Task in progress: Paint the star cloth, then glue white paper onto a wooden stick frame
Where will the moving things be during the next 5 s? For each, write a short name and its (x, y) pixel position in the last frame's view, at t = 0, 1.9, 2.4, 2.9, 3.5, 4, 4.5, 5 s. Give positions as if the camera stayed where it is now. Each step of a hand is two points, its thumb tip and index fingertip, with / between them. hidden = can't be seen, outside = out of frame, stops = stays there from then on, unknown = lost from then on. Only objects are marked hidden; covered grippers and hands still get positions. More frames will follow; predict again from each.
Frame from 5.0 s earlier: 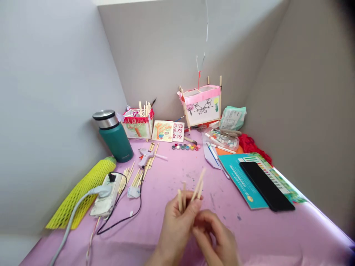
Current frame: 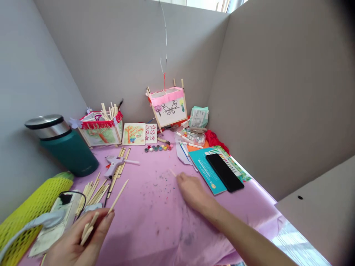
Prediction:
bundle of wooden sticks: hidden (147, 213) (146, 213) (140, 193) (150, 182) (149, 174) (152, 167) (153, 168)
single wooden stick: (176, 177) (205, 186) (205, 186) (205, 186) (197, 177) (173, 165) (156, 164) hidden

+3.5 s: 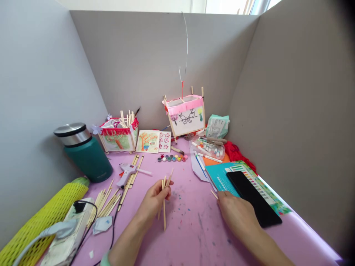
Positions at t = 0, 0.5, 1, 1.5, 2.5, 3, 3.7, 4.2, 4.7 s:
bundle of wooden sticks: (164, 201) (164, 192) (167, 183) (168, 184) (169, 184) (173, 185) (169, 185) (168, 185) (170, 196)
single wooden stick: (217, 198) (191, 183) (171, 180) hidden hidden hidden hidden (175, 178) (181, 181)
left hand: (172, 186)/(172, 183) (170, 185)/(172, 185) (170, 185)/(174, 184) (173, 187)/(177, 181) (172, 189)/(176, 188) (173, 193)/(177, 188) (170, 191)/(172, 182) (171, 189)/(174, 183) (178, 191)/(178, 196)
right hand: (226, 201)/(221, 203) (192, 187)/(191, 189) (172, 184)/(168, 183) (171, 185)/(169, 189) (170, 185)/(166, 188) (171, 187)/(170, 191) (171, 186)/(167, 186) (177, 178)/(176, 181) (184, 167)/(184, 172)

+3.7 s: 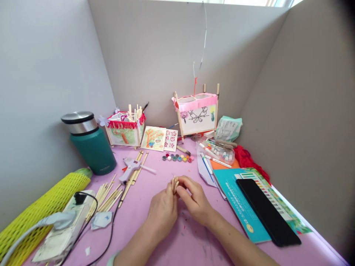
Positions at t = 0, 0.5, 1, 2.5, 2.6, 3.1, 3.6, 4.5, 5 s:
bundle of wooden sticks: (175, 186) (173, 186) (175, 198) (165, 184) (166, 183) (173, 188) (176, 187) (176, 191) (176, 190)
left hand: (175, 192)/(177, 183) (176, 191)/(179, 184) (184, 193)/(183, 199) (165, 188)/(169, 195) (165, 187)/(170, 192) (176, 194)/(180, 202) (176, 193)/(177, 202) stops
right hand: (178, 187)/(173, 187) (184, 180)/(182, 183) (192, 168)/(192, 174) unknown

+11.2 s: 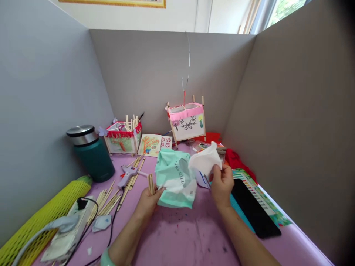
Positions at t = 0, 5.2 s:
white tissue sheet: (205, 160) (172, 198)
right hand: (215, 165)/(215, 165) (181, 185)/(180, 182)

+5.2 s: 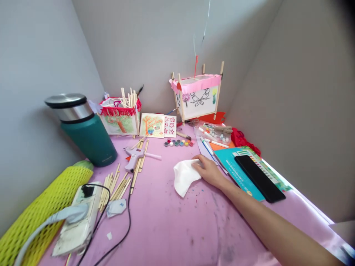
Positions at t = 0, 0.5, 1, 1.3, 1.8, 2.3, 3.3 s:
bundle of wooden sticks: hidden (144, 233) (176, 157) (179, 159) (163, 165) (167, 178) (177, 212)
white tissue sheet: (186, 176) (182, 177) (186, 163) (189, 183) (186, 175) (184, 182) (182, 189)
right hand: (194, 164)/(192, 161) (194, 164)/(194, 168) (199, 156)/(191, 159) (187, 176)/(182, 172) (201, 164)/(199, 155) (206, 173)/(200, 162) (189, 196)/(181, 176)

